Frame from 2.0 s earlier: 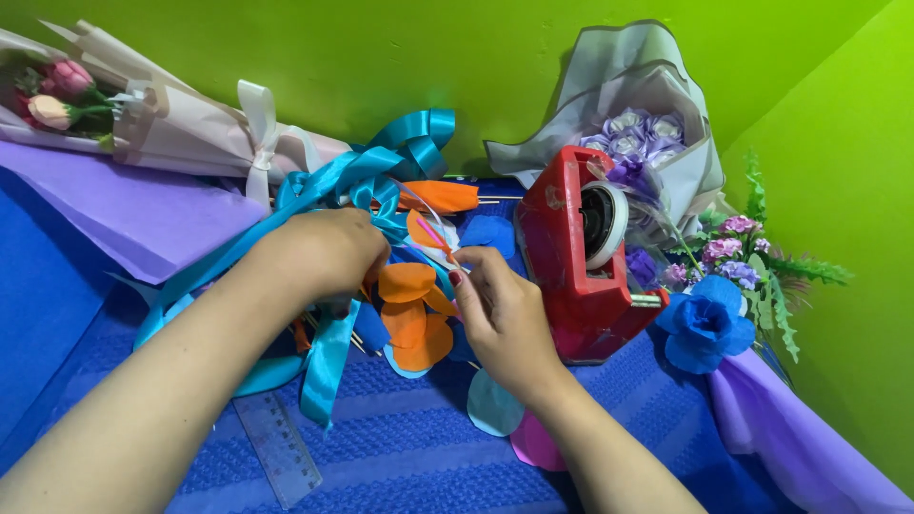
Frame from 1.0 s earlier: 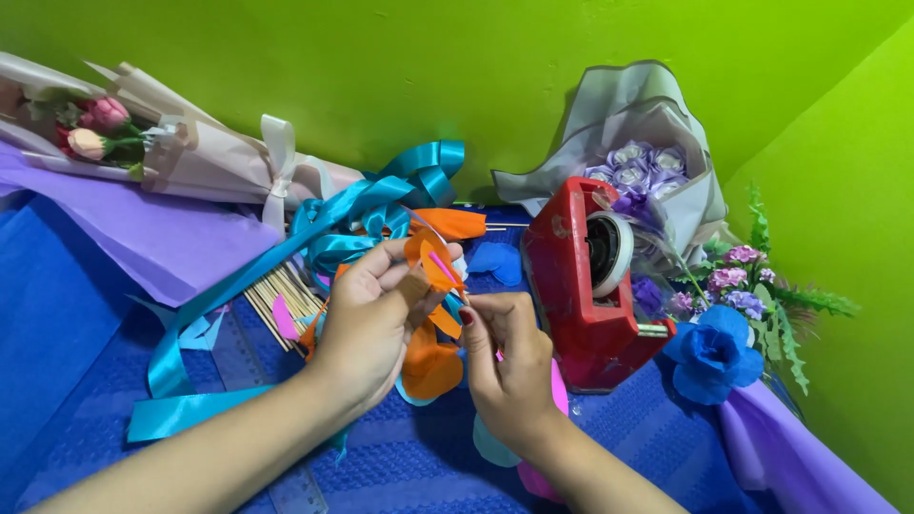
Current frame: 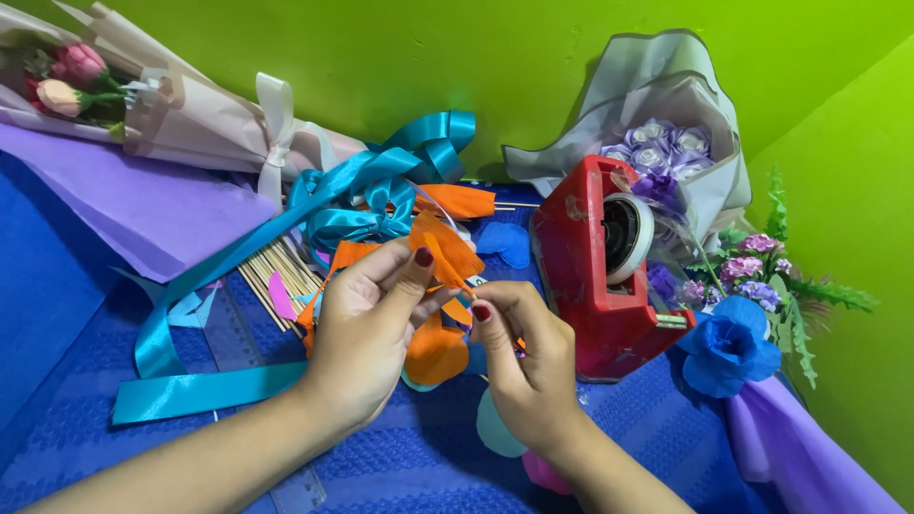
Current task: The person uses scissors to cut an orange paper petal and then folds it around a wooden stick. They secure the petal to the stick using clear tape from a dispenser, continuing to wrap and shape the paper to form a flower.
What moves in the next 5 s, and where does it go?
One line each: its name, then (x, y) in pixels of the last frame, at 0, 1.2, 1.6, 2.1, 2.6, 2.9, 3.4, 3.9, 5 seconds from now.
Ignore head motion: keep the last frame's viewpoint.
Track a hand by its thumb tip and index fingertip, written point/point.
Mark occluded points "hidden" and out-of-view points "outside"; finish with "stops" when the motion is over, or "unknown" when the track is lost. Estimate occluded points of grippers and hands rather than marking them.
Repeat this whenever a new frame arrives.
wooden stick with pink tip and orange petal: (463, 286) (469, 272) (452, 282) (436, 306) (434, 303) (437, 301) (445, 294) (446, 288) (450, 295)
orange paper petal: (441, 247) (427, 227) (415, 221) (422, 273) (418, 277) (413, 269) (419, 261) (429, 265) (430, 264)
left hand: (426, 255)/(454, 255) (424, 251)/(435, 227) (409, 242)/(390, 225) (409, 262)/(418, 276) (407, 261)/(403, 274) (408, 250)/(426, 267) (408, 242)/(433, 259) (413, 246)/(447, 255) (432, 292)/(466, 276)
right hand: (483, 310)/(469, 301) (486, 303)/(485, 295) (478, 301)/(471, 299) (461, 314)/(451, 310) (459, 312)/(451, 307) (463, 310)/(451, 306) (465, 307)/(460, 301) (466, 305)/(459, 296) (470, 319)/(464, 302)

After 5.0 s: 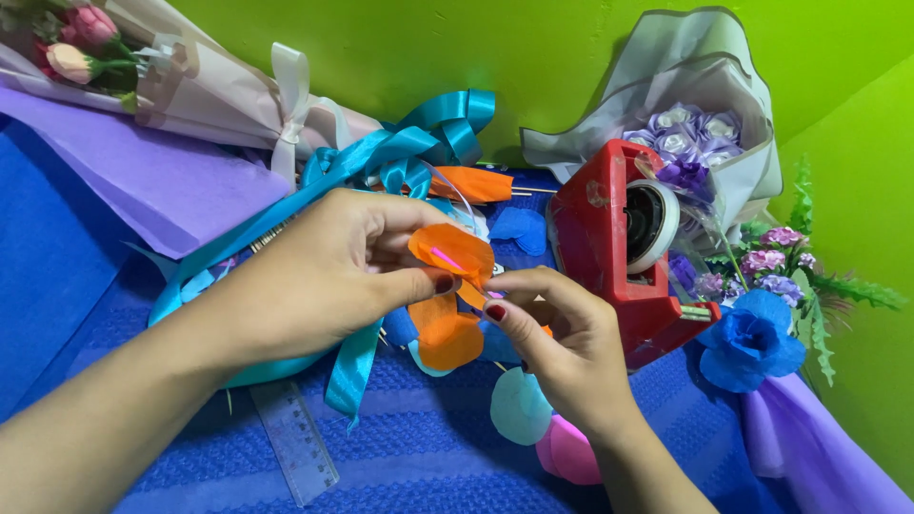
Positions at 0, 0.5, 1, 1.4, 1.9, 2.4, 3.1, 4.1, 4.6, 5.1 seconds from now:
wooden stick with pink tip and orange petal: (473, 283) (501, 275) (485, 274) (485, 275) (493, 272) (500, 270) (499, 290) (501, 292) (504, 291) (494, 291)
orange paper petal: (454, 250) (467, 232) (462, 247) (469, 244) (476, 240) (484, 237) (484, 257) (489, 259) (486, 265) (474, 258)
left hand: (455, 279)/(491, 263) (464, 251)/(481, 227) (456, 254)/(492, 236) (475, 244)/(506, 252) (472, 247)/(516, 237) (483, 266)/(503, 234) (482, 292)/(500, 259) (486, 297)/(515, 257) (489, 297)/(513, 264) (487, 301)/(495, 269)
right hand: (491, 309)/(485, 290) (515, 300)/(508, 277) (504, 306)/(497, 284) (502, 304)/(502, 289) (511, 298)/(508, 286) (513, 298)/(511, 285) (518, 322)/(511, 301) (509, 323)/(510, 292) (519, 320)/(523, 307) (517, 319)/(501, 306)

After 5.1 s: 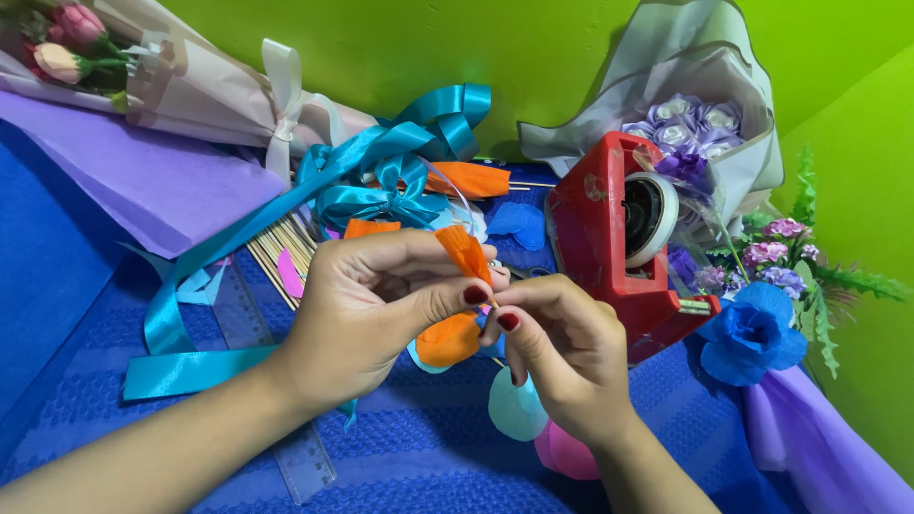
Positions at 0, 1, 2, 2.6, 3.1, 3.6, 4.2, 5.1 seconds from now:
wooden stick with pink tip and orange petal: (486, 286) (460, 285) (471, 281) (470, 265) (489, 292) (492, 289) (491, 285) (491, 242)
orange paper petal: (464, 253) (437, 263) (449, 256) (436, 240) (426, 261) (444, 267) (437, 266) (452, 212)
left hand: (477, 296)/(486, 263) (476, 287)/(454, 293) (454, 250)/(454, 226) (451, 257)/(460, 227) (459, 259)/(460, 227) (439, 255)/(450, 255) (415, 219)/(422, 216) (424, 259)/(436, 239)
right hand: (510, 314)/(494, 301) (474, 313)/(475, 300) (483, 297)/(475, 293) (480, 290)/(487, 296) (488, 285)/(486, 289) (493, 288)/(494, 291) (486, 285)/(491, 286) (513, 267)/(496, 248)

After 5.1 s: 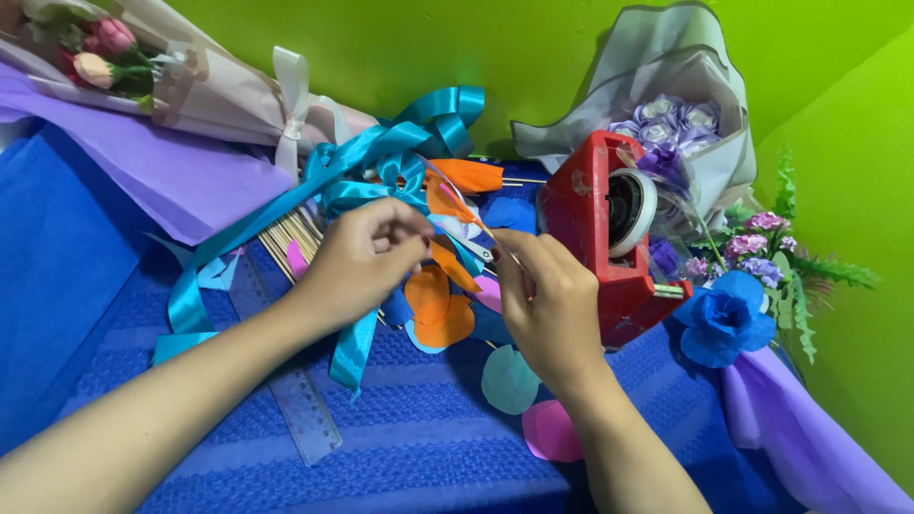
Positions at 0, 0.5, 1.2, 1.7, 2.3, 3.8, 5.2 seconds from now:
wooden stick with pink tip and orange petal: (483, 228) (483, 217) (490, 216) (499, 236) (473, 244) (476, 278) (474, 281)
orange paper petal: (448, 201) (459, 180) (470, 178) (488, 184) (441, 203) (427, 253) (430, 261)
orange paper petal: (427, 288) (427, 288) (427, 288) (422, 257) (409, 233) (426, 252) (425, 257)
left hand: (423, 245)/(435, 227) (439, 287)/(444, 274) (424, 246)/(434, 247) (407, 230)/(418, 216) (415, 233)/(418, 232) (415, 258)/(426, 246) (417, 262)/(427, 250)
right hand: (503, 251)/(487, 233) (513, 256)/(492, 229) (518, 266)/(497, 228) (508, 281)/(499, 271) (498, 270)/(477, 271) (493, 289)/(476, 284) (489, 292)/(475, 287)

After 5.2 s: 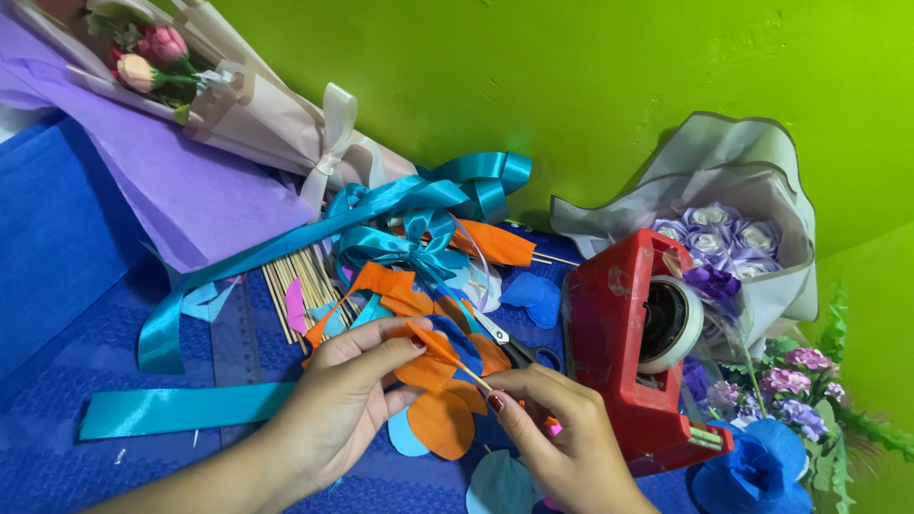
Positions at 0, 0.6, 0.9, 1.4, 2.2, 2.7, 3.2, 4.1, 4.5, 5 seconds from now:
wooden stick with pink tip and orange petal: (477, 378) (479, 369) (482, 375) (484, 371) (476, 375) (472, 381) (475, 376) (467, 391) (464, 399) (464, 398)
orange paper petal: (426, 367) (428, 356) (434, 355) (440, 343) (434, 342) (431, 345) (432, 346) (420, 366) (413, 373) (404, 379)
left hand: (417, 342)/(432, 329) (412, 333)/(426, 312) (412, 336)/(428, 303) (431, 363)/(449, 307) (433, 359)/(446, 320) (432, 363)/(447, 323) (430, 356)/(448, 325) (414, 386)/(464, 362) (407, 393)/(451, 379) (440, 380)/(439, 400)

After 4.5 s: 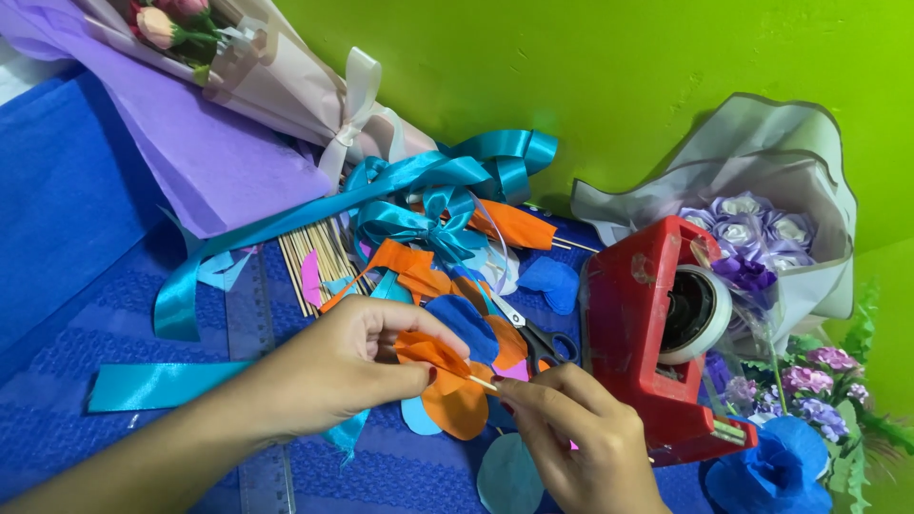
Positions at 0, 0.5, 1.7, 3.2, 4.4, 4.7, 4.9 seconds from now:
wooden stick with pink tip and orange petal: (483, 383) (483, 382) (485, 378) (547, 445) (553, 414) stops
orange paper petal: (431, 354) (421, 360) (423, 360) (445, 402) (450, 377) stops
left hand: (425, 374)/(470, 362) (459, 363)/(456, 382) (452, 374)/(463, 363) (469, 412)/(487, 387) (481, 390)/(482, 373) (470, 389)/(478, 362) (473, 393)/(480, 365)
right hand: (509, 401)/(493, 382) (507, 397)/(495, 380) (510, 391)/(500, 376) (728, 412)/(710, 410) (704, 441)/(700, 471) (703, 435)/(701, 459) (697, 436)/(696, 457)

